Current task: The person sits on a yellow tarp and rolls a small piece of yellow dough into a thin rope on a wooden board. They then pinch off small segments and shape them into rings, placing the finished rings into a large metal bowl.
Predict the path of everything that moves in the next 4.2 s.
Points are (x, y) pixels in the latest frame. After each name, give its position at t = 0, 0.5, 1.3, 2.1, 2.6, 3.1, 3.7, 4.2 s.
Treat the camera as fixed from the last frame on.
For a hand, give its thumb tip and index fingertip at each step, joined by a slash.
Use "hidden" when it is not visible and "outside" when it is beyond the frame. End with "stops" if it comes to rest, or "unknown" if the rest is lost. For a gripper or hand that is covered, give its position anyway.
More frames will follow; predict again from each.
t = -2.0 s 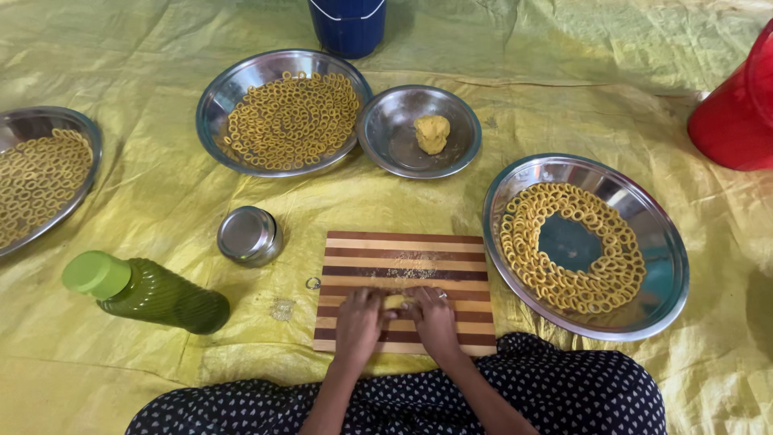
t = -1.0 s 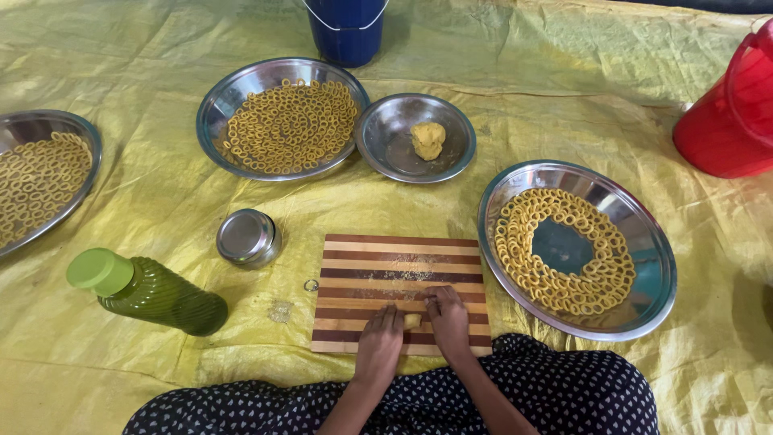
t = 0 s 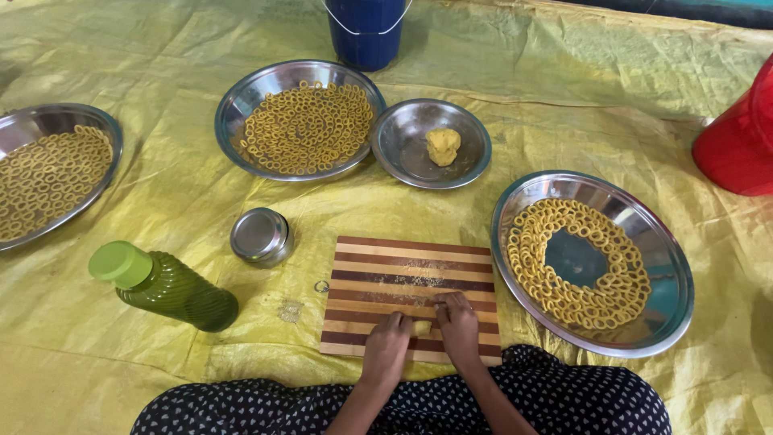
thick yellow dough log: (420, 327) (414, 316) (356, 289) (389, 314) (366, 295) (388, 313) (345, 286) (348, 288)
left hand: (384, 338)/(401, 319) (393, 331)/(403, 310) (354, 294)/(346, 290) (388, 304)/(392, 302) (372, 302)/(374, 300) (396, 308)/(400, 307) (349, 297)/(336, 279) (354, 314)/(334, 283)
right hand: (444, 306)/(437, 302) (442, 306)/(436, 301) (415, 314)/(400, 307) (409, 309)/(409, 303) (423, 310)/(405, 291) (409, 307)/(414, 284) (403, 320)/(417, 295) (395, 323)/(408, 295)

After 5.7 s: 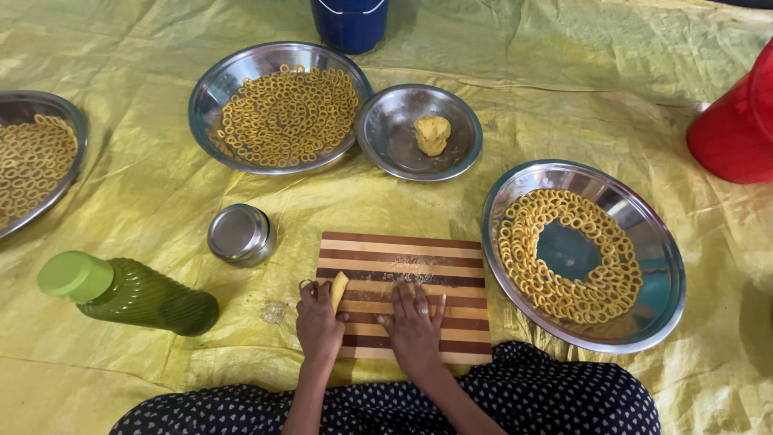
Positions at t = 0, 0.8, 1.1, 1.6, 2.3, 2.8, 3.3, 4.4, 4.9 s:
right hand: (380, 317)/(398, 287) (387, 314)/(412, 286) (386, 327)/(411, 298) (389, 321)/(412, 289) (385, 334)/(408, 302) (390, 320)/(410, 291) (394, 321)/(413, 296) (406, 318)/(420, 295) (400, 315)/(414, 289)

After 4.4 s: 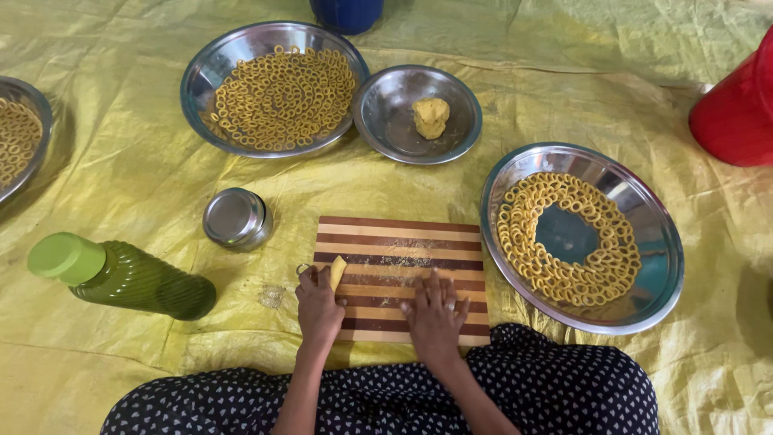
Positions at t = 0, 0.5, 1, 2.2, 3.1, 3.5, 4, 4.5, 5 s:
thick yellow dough log: (337, 274) (335, 274) (334, 272) (326, 288) stops
thin yellow dough rope: hidden hidden (412, 301) (408, 299) (409, 285) (409, 278) (420, 281) (413, 277) (410, 274)
left hand: (343, 303)/(324, 269) (342, 302)/(323, 267) (339, 302)/(322, 267) (411, 320)/(398, 282) (404, 274)/(395, 250) (398, 272)/(392, 254) (398, 272)/(390, 252) (399, 280)/(396, 259) (402, 290)/(406, 283)
right hand: (406, 303)/(419, 280) (400, 299)/(413, 274) (427, 293)/(419, 277) (411, 295)/(425, 276) (427, 294)/(407, 267) (422, 286)/(415, 274) (480, 277)/(490, 284) (433, 283)/(430, 260) (426, 290)/(418, 260)

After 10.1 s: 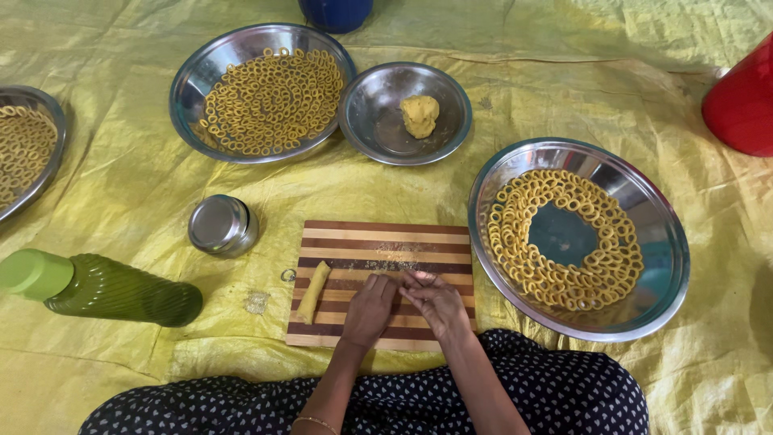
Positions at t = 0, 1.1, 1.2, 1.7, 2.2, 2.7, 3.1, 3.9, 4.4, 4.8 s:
thin yellow dough rope: (394, 275) (390, 275) (390, 275) (416, 288) (417, 284) (418, 280) (421, 275) (410, 291) (410, 297) (416, 289)
left hand: (385, 298)/(394, 286) (394, 302)/(399, 287) (390, 304)/(397, 286) (371, 276)/(375, 266) (382, 268)/(381, 254) (419, 283)/(397, 252) (417, 250)/(399, 223) (413, 331)/(393, 292) (415, 333)/(390, 298) (415, 287)/(390, 259)
right hand: (414, 288)/(411, 272) (415, 294)/(398, 277) (410, 296)/(396, 277) (386, 326)/(382, 285) (402, 297)/(393, 279) (431, 274)/(443, 252) stops

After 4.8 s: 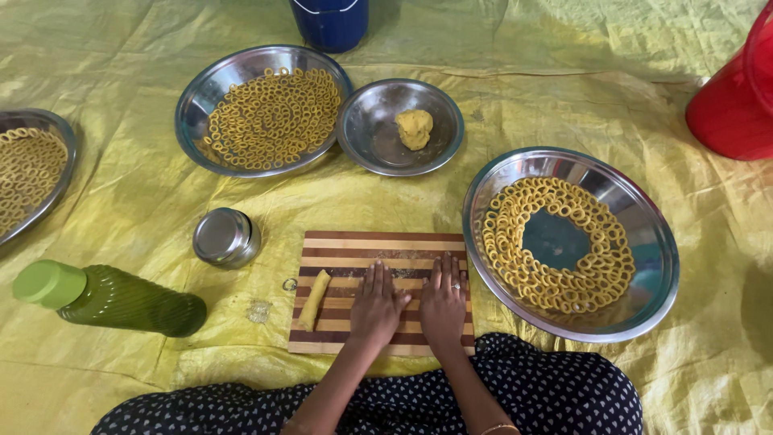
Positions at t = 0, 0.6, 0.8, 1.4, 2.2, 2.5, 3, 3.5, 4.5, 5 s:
left hand: (412, 292)/(387, 266) (414, 293)/(393, 267) (421, 304)/(398, 276) (428, 294)/(408, 267) (431, 283)/(410, 257) (425, 282)/(410, 253) (422, 299)/(399, 269) (420, 274)/(399, 246) (417, 291)/(403, 269) (417, 284)/(400, 266)

